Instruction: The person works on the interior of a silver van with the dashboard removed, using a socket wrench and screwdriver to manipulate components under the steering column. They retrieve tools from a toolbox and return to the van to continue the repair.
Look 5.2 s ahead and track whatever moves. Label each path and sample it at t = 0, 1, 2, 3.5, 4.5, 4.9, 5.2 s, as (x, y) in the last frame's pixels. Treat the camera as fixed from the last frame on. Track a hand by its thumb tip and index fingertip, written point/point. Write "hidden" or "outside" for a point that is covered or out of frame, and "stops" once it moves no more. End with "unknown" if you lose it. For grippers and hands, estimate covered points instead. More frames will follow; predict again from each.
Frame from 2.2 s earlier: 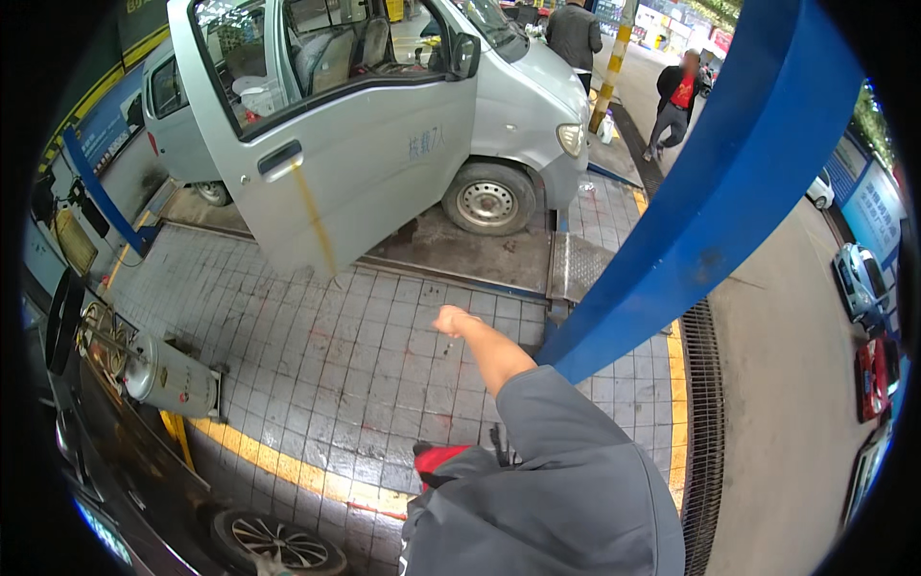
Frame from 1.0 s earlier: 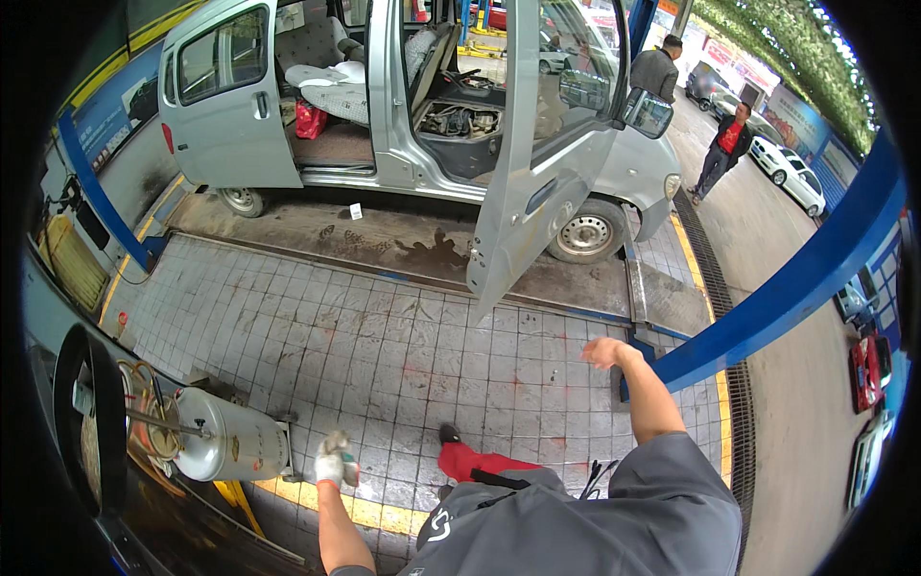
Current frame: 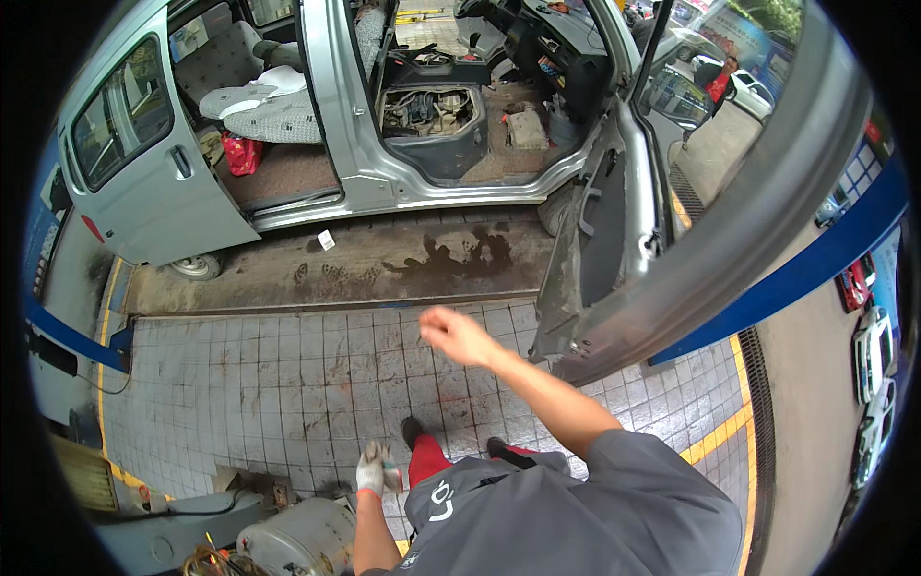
white work glove with orange cuff: (389, 467) (399, 328) (416, 351) (419, 360) (439, 357) (442, 347) (444, 311)
left hand: (379, 456)/(372, 442) (388, 302)/(408, 307) (422, 339)/(418, 318) (415, 353)/(419, 354) (448, 386)/(447, 387) (460, 383)/(456, 380) (429, 308)/(430, 305)
right hand: (417, 334)/(416, 320) (385, 363)/(398, 346) (434, 346)/(430, 361) (427, 364)/(430, 368) (456, 340)/(436, 331) (456, 325)/(426, 332) (459, 294)/(446, 297)

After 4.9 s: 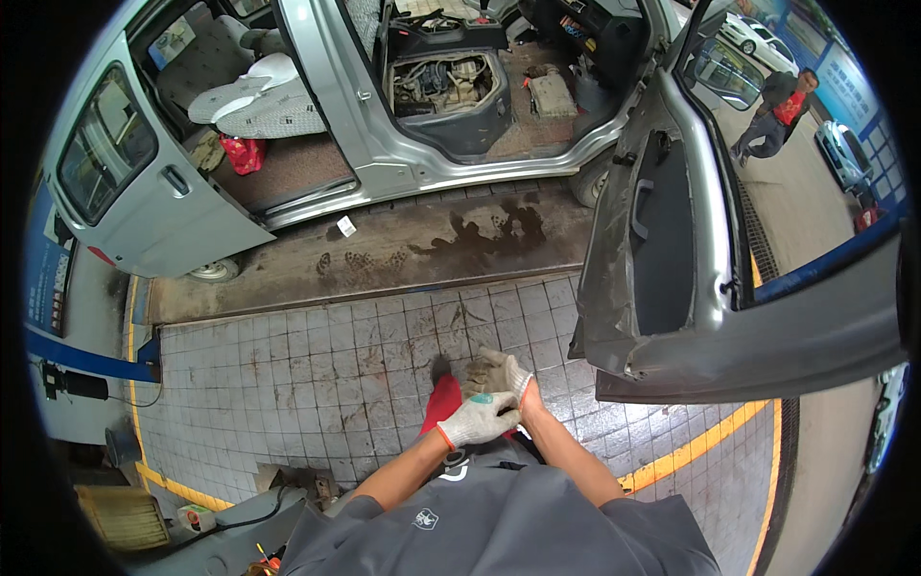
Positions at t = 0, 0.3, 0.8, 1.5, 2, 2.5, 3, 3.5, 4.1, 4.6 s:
white work glove with orange cuff: (498, 374) (496, 331) (504, 282) (544, 219) (541, 208) (507, 128) (459, 110) (476, 116) (478, 121) (480, 123)
left hand: (518, 415)/(514, 408) (482, 336)/(481, 328) (435, 170)/(421, 162) (441, 107)/(419, 104) (435, 94)/(415, 96) (507, 114)/(503, 127) (453, 97)/(445, 100) (470, 109)/(463, 111) (471, 116)/(465, 119) (474, 118)/(469, 122)
right hand: (511, 351)/(479, 354) (509, 310)/(494, 308) (507, 258)/(498, 264) (547, 199)/(537, 205) (541, 187)/(537, 202) (498, 127)/(493, 121) (507, 99)/(504, 104) (536, 95)/(541, 98) (529, 92)/(531, 93) outside/(514, 5)

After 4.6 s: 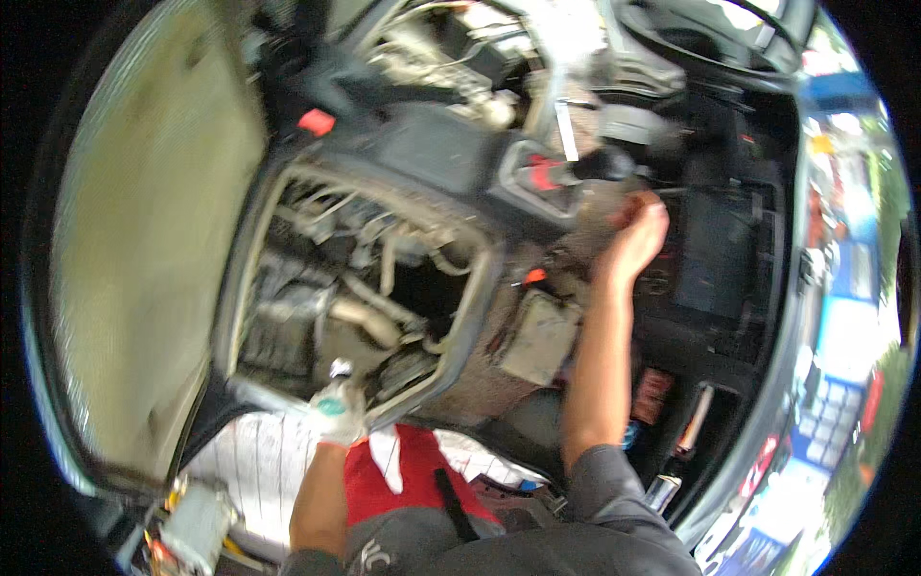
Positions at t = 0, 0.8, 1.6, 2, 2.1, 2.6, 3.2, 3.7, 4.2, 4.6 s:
white work glove with orange cuff: (357, 423) (357, 402) (357, 281) (361, 261) (361, 260) (354, 258) (339, 267) (349, 257) (343, 266) (380, 358)
left hand: (360, 393)/(353, 388) (361, 392)/(354, 388) (339, 255)/(316, 249) (339, 239)/(333, 236) (340, 243)/(337, 239) (331, 240)/(322, 234) (337, 249)/(325, 243) (335, 239)/(325, 236) (325, 247)/(309, 235) (369, 322)/(342, 301)
right hand: (656, 202)/(636, 199) (701, 116)/(695, 134) (728, 136)/(720, 150) (743, 154)/(733, 163) (744, 156)/(734, 164) (737, 153)/(728, 157) (599, 236)/(590, 240) (506, 339)/(508, 315) (511, 344)/(523, 333) (503, 316)/(514, 310)

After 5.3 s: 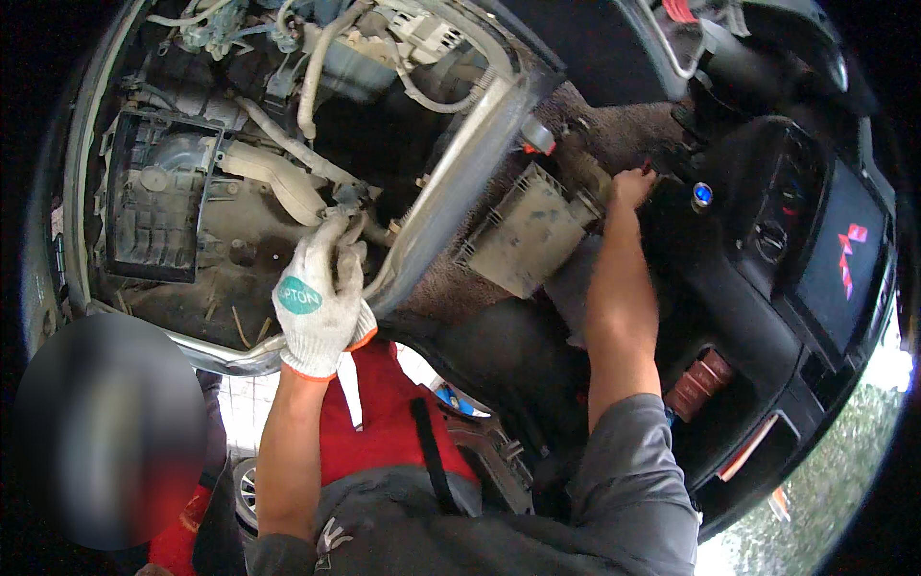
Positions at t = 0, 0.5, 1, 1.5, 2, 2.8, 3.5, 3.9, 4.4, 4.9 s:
white work glove with orange cuff: (355, 295) (272, 127) (297, 101) (303, 70) (298, 67) (369, 281) (369, 283) (366, 286) (354, 287) (328, 288)
left hand: (354, 255)/(342, 216) (269, 89)/(224, 74) (256, 72)/(213, 59) (265, 49)/(203, 52) (265, 36)/(210, 31) (376, 273)/(357, 252) (370, 269)/(358, 261) (366, 264)/(356, 258) (355, 259)/(342, 253) (313, 279)/(293, 250)
right hand: (634, 171)/(640, 174) (659, 174)/(673, 170) (644, 169)/(658, 166) (647, 179)/(654, 179) (653, 182)/(658, 180) (648, 186)/(653, 186) (648, 166)/(652, 166) (661, 140)/(659, 143) (537, 173)/(549, 170) (388, 335)/(387, 331)

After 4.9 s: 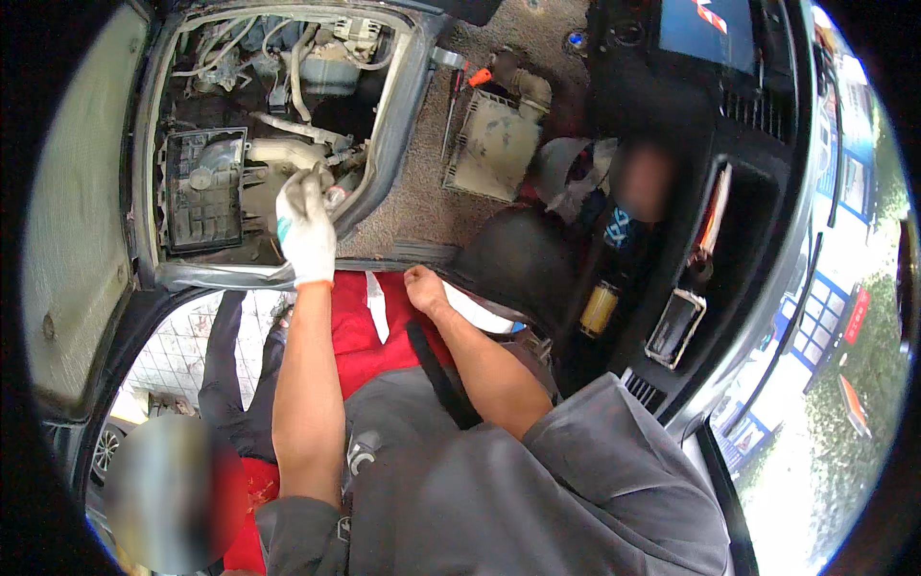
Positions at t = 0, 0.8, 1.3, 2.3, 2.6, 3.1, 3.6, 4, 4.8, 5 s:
white work glove with orange cuff: (325, 194) (325, 348) (322, 347) (261, 393) (251, 399) (238, 428) (244, 437) (267, 371) hidden hidden
left hand: (311, 185)/(299, 178) (299, 342)/(291, 326) (320, 388)/(309, 376) (280, 431)/(291, 424) (271, 434)/(283, 431) (266, 451)/(281, 444) (281, 465)/(290, 451) (266, 456)/(270, 438) (320, 398)/(329, 390) (307, 403)/(315, 394)
right hand: (403, 262)/(404, 262) (338, 348)/(339, 338) (338, 361)/(322, 348) (290, 371)/(299, 378) (279, 390)/(287, 392) (229, 411)/(235, 414) (210, 416)/(216, 417) (242, 392)/(259, 381) (269, 373)/(281, 355) (273, 351)/(269, 344)

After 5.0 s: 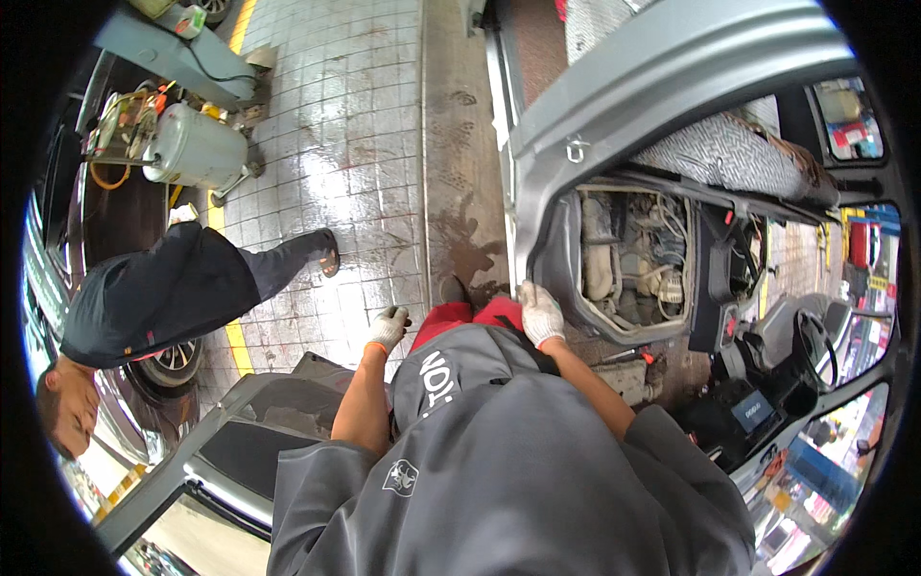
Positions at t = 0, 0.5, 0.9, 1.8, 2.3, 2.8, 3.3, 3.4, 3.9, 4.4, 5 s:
left hand: (405, 307)/(408, 314) (387, 311)/(392, 316) (349, 307)/(358, 312) (252, 172)/(256, 174) (231, 185)/(234, 190) (303, 241)/(323, 249) (431, 255)/(445, 251) (383, 255)/(398, 258) (300, 270)/(313, 277) (364, 215)/(375, 216) (357, 198)/(364, 199)
right hand: (524, 292)/(523, 286) (505, 216)/(510, 220) (431, 162)/(458, 176) (280, 200)/(286, 194) (267, 212)/(272, 213) (264, 213)/(269, 219) (260, 201)/(261, 203) (263, 197)/(265, 196) (268, 181)/(274, 174) (264, 183)/(269, 179) (253, 176)/(260, 174)

